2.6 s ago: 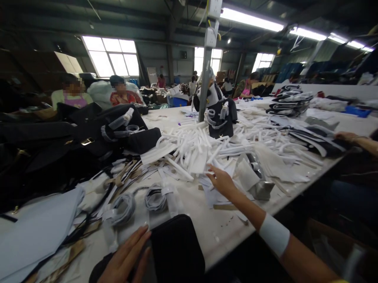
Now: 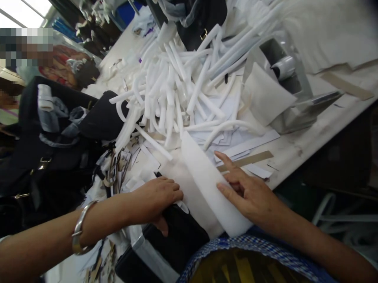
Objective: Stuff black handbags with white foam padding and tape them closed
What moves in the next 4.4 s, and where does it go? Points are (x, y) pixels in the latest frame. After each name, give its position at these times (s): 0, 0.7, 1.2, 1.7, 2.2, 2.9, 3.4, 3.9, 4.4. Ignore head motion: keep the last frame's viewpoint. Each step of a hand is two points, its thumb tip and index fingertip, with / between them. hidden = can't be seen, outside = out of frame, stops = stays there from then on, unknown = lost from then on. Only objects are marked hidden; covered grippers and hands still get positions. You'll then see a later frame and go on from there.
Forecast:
black handbag: (165, 244) (158, 249) (152, 254) (161, 248) (164, 251) (162, 249) (164, 247) (165, 251) (164, 248)
white foam sheet: (213, 185) (200, 168) (194, 226) (195, 213) (181, 206) (179, 216) (194, 217) (196, 215) (192, 212)
left hand: (168, 239)/(175, 204) (152, 255)/(166, 220) (157, 252)/(170, 216) (166, 241)/(175, 206) (159, 243)/(164, 215) (153, 246)/(158, 222) (175, 245)/(181, 205) (175, 243)/(180, 207) (172, 242)/(177, 205)
right hand: (220, 184)/(215, 157) (205, 176)/(214, 183) (168, 203)/(177, 205) (177, 204)/(166, 193) (177, 200)/(170, 186) (172, 207)/(161, 191) (183, 206)/(174, 197) (214, 224)/(200, 225) (201, 219)/(186, 221)

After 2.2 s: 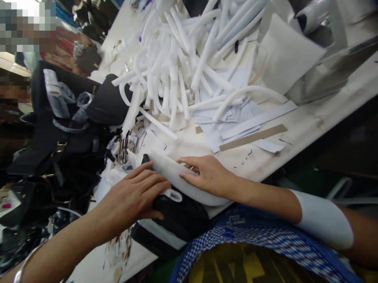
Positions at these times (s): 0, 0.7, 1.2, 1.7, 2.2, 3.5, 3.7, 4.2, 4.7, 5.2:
black handbag: (171, 219) (170, 216) (172, 217) (172, 220) (171, 218) (181, 219) (180, 221) (179, 222) (173, 223) (168, 221)
white foam sheet: (186, 181) (184, 188) (199, 192) (201, 190) (197, 188) (185, 181) (183, 179) (182, 179) (189, 192) hidden
left hand: (167, 211)/(171, 188) (160, 211)/(164, 193) (181, 214)/(186, 181) (181, 212)/(186, 183) (179, 212)/(183, 181) (177, 210)/(184, 200) (178, 208)/(185, 198) (178, 208)/(185, 197) (183, 209)/(180, 192) (134, 228)/(122, 218)
right hand: (183, 175)/(175, 163) (177, 180)/(167, 167) (188, 182)/(179, 174) (219, 198)/(205, 198) (206, 194)/(191, 195) (198, 192)/(198, 195) (196, 194)/(199, 196) (194, 197)/(197, 194) (200, 196)/(195, 197) (176, 207)/(184, 172)

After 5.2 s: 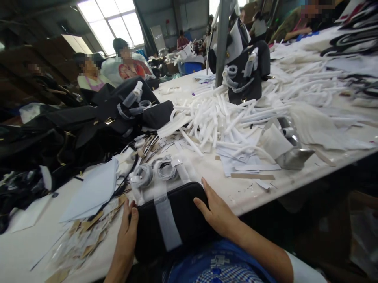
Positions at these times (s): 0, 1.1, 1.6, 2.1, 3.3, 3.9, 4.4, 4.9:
black handbag: (171, 216) hidden hidden (188, 199) (119, 254) (170, 215) (162, 226) (158, 230)
white foam sheet: hidden hidden hidden (247, 82) (82, 225) (101, 238) (106, 245) (127, 260)
right hand: (196, 197)/(202, 179) (243, 142)/(236, 139) unknown

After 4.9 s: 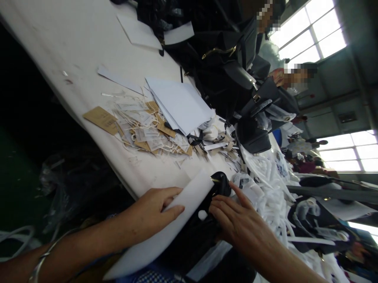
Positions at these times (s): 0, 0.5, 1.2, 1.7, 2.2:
white foam sheet: (168, 224) (172, 225) (181, 205) (180, 205) (183, 206)
left hand: (183, 210)/(187, 209) (189, 206)/(186, 210) (196, 199)/(201, 189) (133, 225)/(171, 231) (171, 226)/(182, 238)
right hand: (212, 219)/(208, 211) (210, 219)/(203, 217) (204, 219)/(201, 206) (209, 214)/(203, 207) (208, 212)/(199, 203)

